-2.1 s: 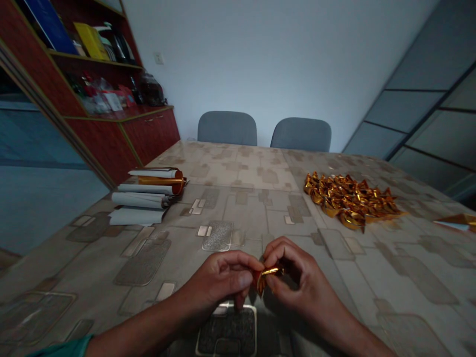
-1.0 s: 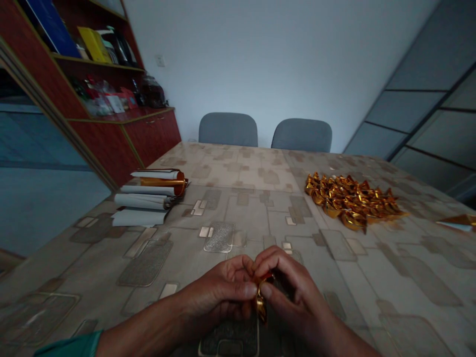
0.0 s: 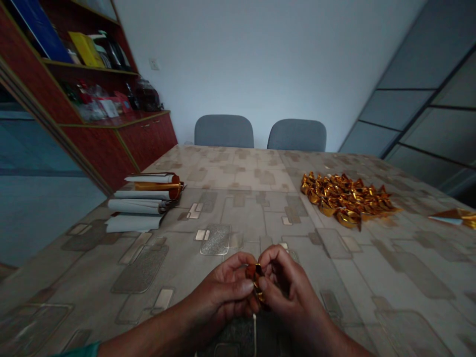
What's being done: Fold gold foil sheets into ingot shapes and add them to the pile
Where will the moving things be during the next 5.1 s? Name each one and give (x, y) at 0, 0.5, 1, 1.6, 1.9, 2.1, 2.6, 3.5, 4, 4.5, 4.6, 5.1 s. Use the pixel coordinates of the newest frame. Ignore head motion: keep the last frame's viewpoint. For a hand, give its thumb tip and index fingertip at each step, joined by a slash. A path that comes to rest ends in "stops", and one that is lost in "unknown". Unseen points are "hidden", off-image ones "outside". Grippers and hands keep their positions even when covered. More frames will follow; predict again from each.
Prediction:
folded gold foil ingot: (256, 281) (255, 278) (257, 281) (253, 265) (254, 271) (253, 271) (253, 276) (254, 275) (255, 266) (256, 271) stops
left hand: (255, 284)/(256, 270) (256, 281)/(254, 270) (256, 283)/(254, 272) (246, 269)/(240, 254) (248, 274)/(242, 258) (246, 276)/(243, 261) (244, 275)/(245, 264) (246, 264)/(250, 263) (249, 273)/(247, 261) (252, 275)/(255, 265) stops
right hand: (256, 280)/(260, 278) (253, 277)/(259, 273) (256, 273)/(259, 274) (255, 286)/(256, 271) (257, 287)/(258, 278) (258, 285)/(259, 279) (256, 289)/(254, 287) (257, 290)/(249, 287) (264, 281)/(258, 276) (265, 283)/(256, 282) stops

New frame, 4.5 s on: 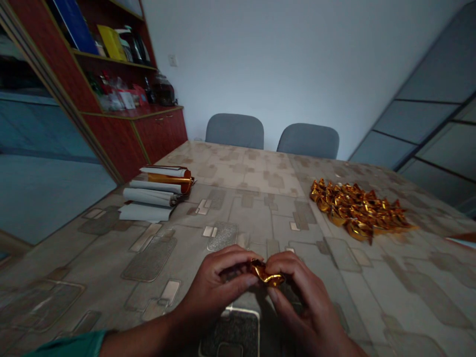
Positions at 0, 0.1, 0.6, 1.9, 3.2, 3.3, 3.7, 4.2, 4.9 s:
folded gold foil ingot: (266, 274) (264, 272) (265, 274) (265, 272) (271, 277) (270, 273) (261, 263) stops
left hand: (261, 277)/(263, 267) (261, 277)/(264, 269) (262, 277)/(267, 267) (255, 276)/(261, 275) (256, 278)/(268, 278) (259, 277)/(265, 273) (260, 271)/(255, 259) (258, 266)/(259, 254) (259, 271)/(256, 258)
right hand: (273, 287)/(266, 285) (272, 288)/(264, 289) (271, 285)/(262, 286) (272, 278)/(268, 274) (267, 275)/(268, 277) (269, 271)/(269, 273) (269, 276)/(269, 265) (268, 271)/(269, 265) (269, 270)/(266, 265)

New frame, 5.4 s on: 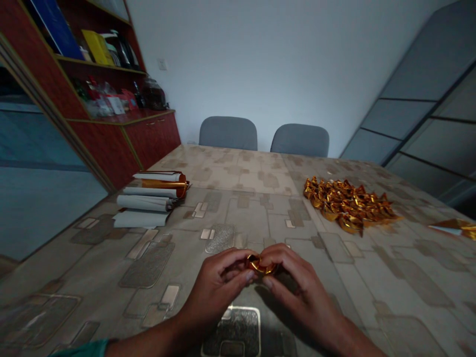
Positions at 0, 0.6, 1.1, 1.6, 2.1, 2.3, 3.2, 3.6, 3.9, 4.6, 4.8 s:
folded gold foil ingot: (263, 265) (261, 261) (256, 257) (257, 258) (255, 260) (254, 260) (255, 263) (262, 268) (262, 272) stops
left hand: (255, 274)/(260, 264) (254, 269)/(256, 256) (254, 257)/(252, 246) (257, 265)/(250, 242) (257, 264)/(252, 244) (256, 262)/(253, 247) (255, 260)/(256, 267) (258, 278)/(257, 263) (259, 281)/(258, 270) (260, 279)/(267, 269) (261, 281)/(267, 269)
right hand: (264, 278)/(259, 276) (268, 279)/(265, 250) (265, 266)/(265, 264) (268, 260)/(265, 255) (265, 263)/(264, 263) (261, 270)/(260, 265) (257, 278)/(256, 268) (264, 282)/(257, 263) (257, 283)/(260, 276) (266, 267)/(264, 272) (264, 269)/(266, 273)

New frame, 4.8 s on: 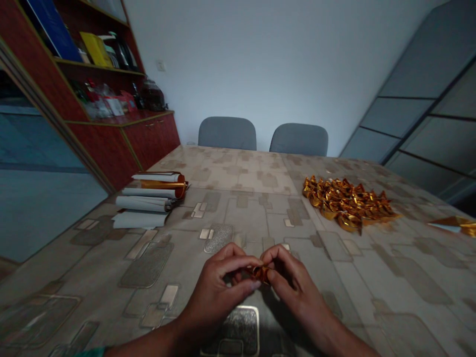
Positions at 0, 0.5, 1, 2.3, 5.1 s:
folded gold foil ingot: (258, 272) (256, 272) (258, 260) (341, 225) (346, 232)
left hand: (260, 280)/(266, 268) (261, 281)/(266, 272) (255, 266)/(254, 255) (246, 266)/(254, 256) unknown
right hand: (263, 268)/(264, 272) (262, 267)/(265, 277) (259, 269)/(257, 260) (344, 231)/(345, 233) (260, 250)/(257, 261)

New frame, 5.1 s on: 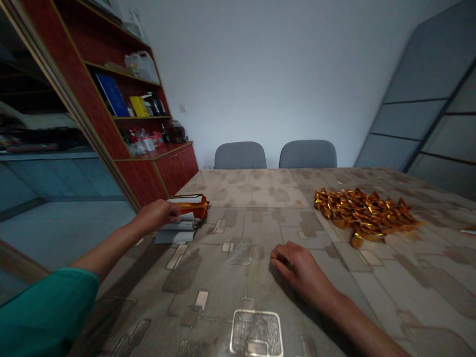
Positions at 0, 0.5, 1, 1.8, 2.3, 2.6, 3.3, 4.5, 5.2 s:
folded gold foil ingot: (357, 239) (357, 239) (357, 239) (355, 232) (357, 230) (361, 231) hidden (353, 228) (353, 228)
gold foil sheet with white back: hidden (185, 203) (190, 193) (190, 180) (194, 192) (197, 192) (218, 196) (286, 260) (275, 295)
right hand: (277, 260)/(274, 270) (277, 263)/(274, 272) (303, 237)/(302, 239) (352, 238)/(359, 228) (361, 241)/(358, 238) (370, 240)/(362, 235) (351, 224)/(346, 219) (294, 249)/(290, 248) (303, 314)/(286, 304)

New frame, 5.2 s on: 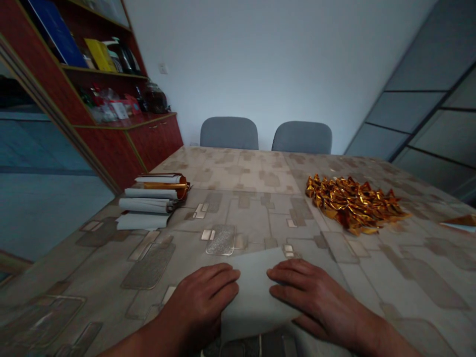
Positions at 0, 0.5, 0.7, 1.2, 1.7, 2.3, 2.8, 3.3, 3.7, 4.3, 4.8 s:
gold foil sheet with white back: (257, 290) (257, 273) (255, 271) (256, 267) (256, 268) (257, 261) (259, 264) (258, 266) stops
left hand: (223, 293)/(239, 291) (235, 283)/(240, 277) (233, 281)/(249, 260) (264, 347)/(271, 280) (238, 313)/(269, 283) outside/(272, 285) (251, 356)/(270, 283) (218, 344)/(244, 290) (216, 336)/(240, 291) (211, 327)/(236, 290) (217, 305)/(234, 294)
right hand: (285, 310)/(268, 300) (275, 268)/(280, 285) (273, 266)/(277, 274) (277, 258)/(282, 266) (276, 258)/(282, 265) (271, 281)/(258, 268) (290, 307)/(271, 283) (294, 307)/(278, 281) (291, 294)/(278, 278) (291, 324)/(275, 283) (302, 292)/(290, 283)

